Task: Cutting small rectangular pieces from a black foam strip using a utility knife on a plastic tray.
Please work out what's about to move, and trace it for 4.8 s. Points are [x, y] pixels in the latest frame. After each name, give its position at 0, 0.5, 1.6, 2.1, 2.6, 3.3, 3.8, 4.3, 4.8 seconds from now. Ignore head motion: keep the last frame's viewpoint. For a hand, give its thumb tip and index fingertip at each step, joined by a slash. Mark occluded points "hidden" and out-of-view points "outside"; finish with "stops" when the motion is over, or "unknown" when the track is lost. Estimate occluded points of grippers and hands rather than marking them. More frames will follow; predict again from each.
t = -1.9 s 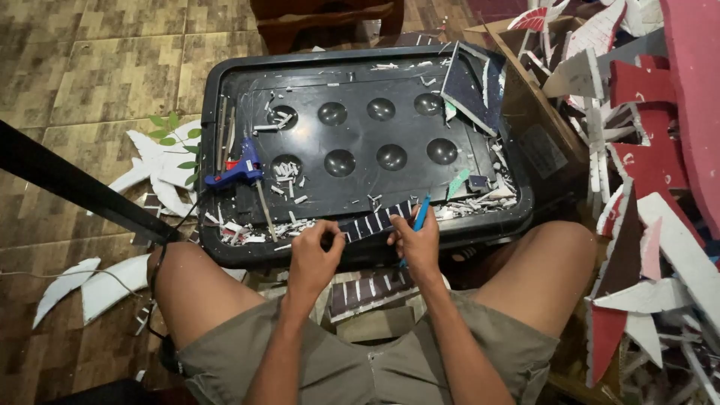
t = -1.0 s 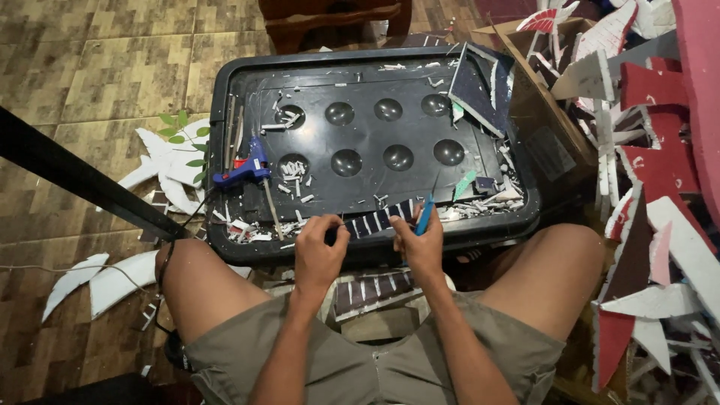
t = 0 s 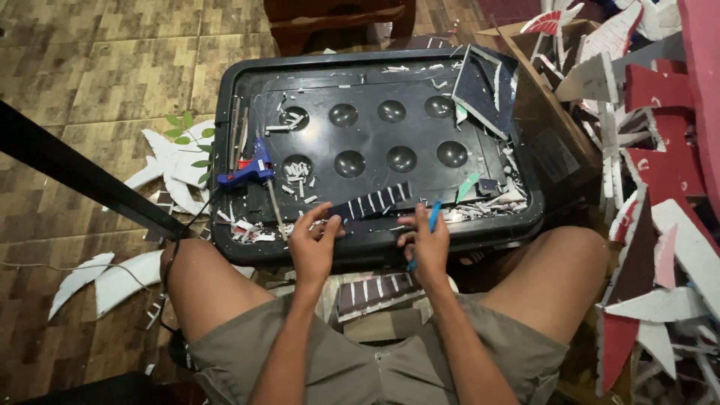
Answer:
black foam strip with white grooves: [369, 204] [334, 182] [340, 193] [330, 189] [330, 189] [364, 207] [383, 199] [392, 204] [393, 204]
blue utility knife: [429, 227] [422, 231] [443, 231] [398, 231] [400, 232] [411, 229] [389, 247] [384, 245] [383, 245]
left hand: [336, 219]/[330, 205] [315, 211]/[300, 196] [314, 220]/[305, 209] [305, 219]/[295, 209] [303, 219]/[294, 209] [334, 224]/[328, 213] [358, 226]/[347, 205] [357, 221]/[353, 202] [360, 222]/[355, 204]
right hand: [423, 204]/[420, 213] [432, 201]/[413, 211] [443, 206]/[428, 215] [386, 230]/[383, 219] [387, 229]/[385, 220] [406, 210]/[402, 216] [380, 230]/[378, 226] [375, 234]/[375, 228] [374, 234]/[374, 228]

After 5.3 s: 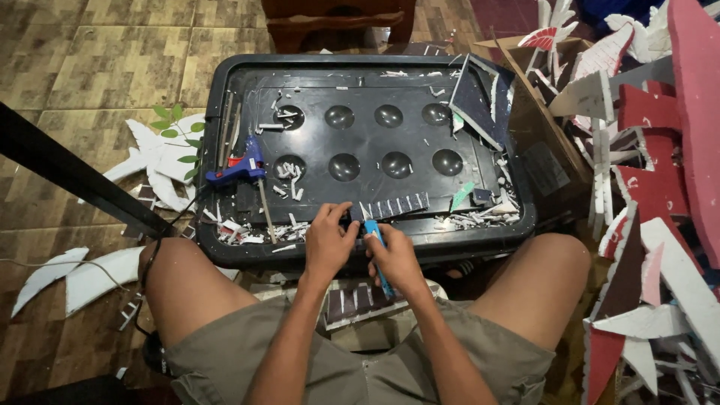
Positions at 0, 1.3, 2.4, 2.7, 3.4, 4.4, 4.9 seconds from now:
blue utility knife: [377, 249] [377, 239] [377, 239] [379, 241] [385, 247] [392, 257] [404, 248]
right hand: [368, 238]/[368, 236] [366, 231]/[368, 229] [366, 235]/[370, 232] [367, 237]/[372, 232] [376, 242]/[379, 236] [382, 256]/[383, 251] [392, 245]/[392, 237]

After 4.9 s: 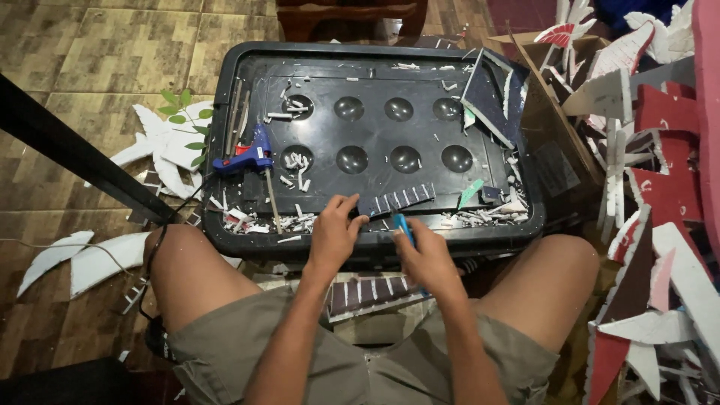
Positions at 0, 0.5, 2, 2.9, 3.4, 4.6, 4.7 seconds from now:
blue utility knife: [409, 242] [385, 242] [377, 232] [379, 235] [382, 241] [387, 250] [387, 251]
right hand: [397, 238]/[397, 230] [374, 243]/[376, 220] [370, 229]/[367, 214] [375, 235]/[373, 223] [379, 238]/[377, 229] [381, 251]/[379, 239] [384, 252]/[382, 239]

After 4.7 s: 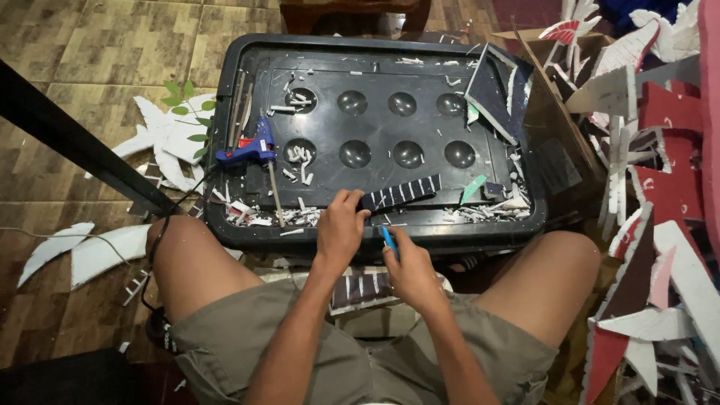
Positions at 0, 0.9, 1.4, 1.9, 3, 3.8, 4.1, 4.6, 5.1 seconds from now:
black foam strip with white grooves: [401, 194] [408, 196] [393, 177] [397, 176] [398, 176] [396, 176] [398, 180] [402, 198] [405, 203]
blue utility knife: [393, 246] [423, 215] [395, 228] [391, 247] [394, 250] [395, 248] [401, 244] [398, 249] [395, 248]
left hand: [368, 213]/[362, 197] [384, 219]/[375, 201] [355, 196]/[350, 190] [351, 192]/[353, 190] [354, 192]/[355, 191] stops
right hand: [390, 247]/[387, 235] [405, 212]/[415, 203] [383, 223]/[387, 230] [376, 225]/[378, 247] [382, 222]/[377, 244] [385, 220]/[380, 242] [389, 219]/[384, 243] [384, 228]/[388, 254] [380, 230]/[385, 255]

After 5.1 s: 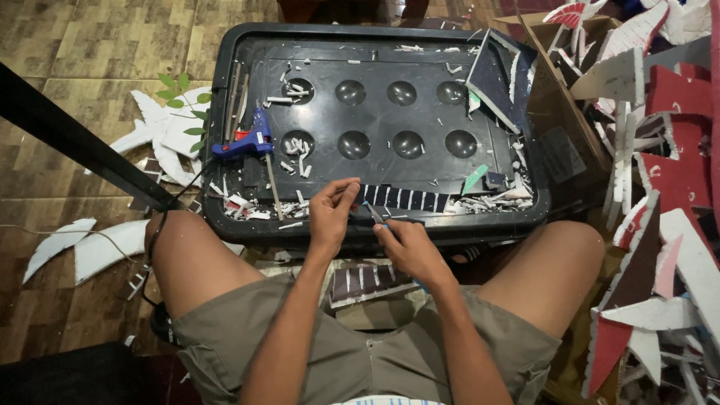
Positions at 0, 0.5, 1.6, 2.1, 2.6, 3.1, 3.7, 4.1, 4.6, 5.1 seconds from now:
right hand: [379, 226]/[385, 251] [381, 226]/[387, 249] [388, 227]/[396, 249] [384, 228]/[390, 246] [379, 230]/[386, 251] [375, 236]/[387, 246] [383, 221]/[373, 233] stops

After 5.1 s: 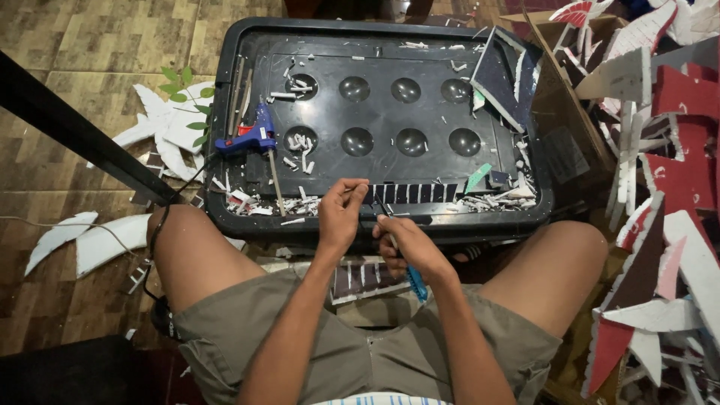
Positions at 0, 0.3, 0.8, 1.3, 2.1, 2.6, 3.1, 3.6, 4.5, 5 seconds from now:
black foam strip with white grooves: [412, 194] [411, 192] [410, 189] [402, 185] [399, 180] stops
blue utility knife: [403, 251] [403, 250] [404, 250] [406, 250] [396, 211] [394, 213] [392, 212] [393, 220] [397, 224] [396, 230]
right hand: [381, 215]/[377, 237] [381, 214]/[377, 235] [379, 218]/[374, 236] [384, 220]/[380, 229] [386, 204]/[389, 213] [386, 204]/[388, 210] [384, 203]/[388, 210] [381, 203]/[382, 211] [383, 207]/[384, 220] [384, 213]/[383, 219]

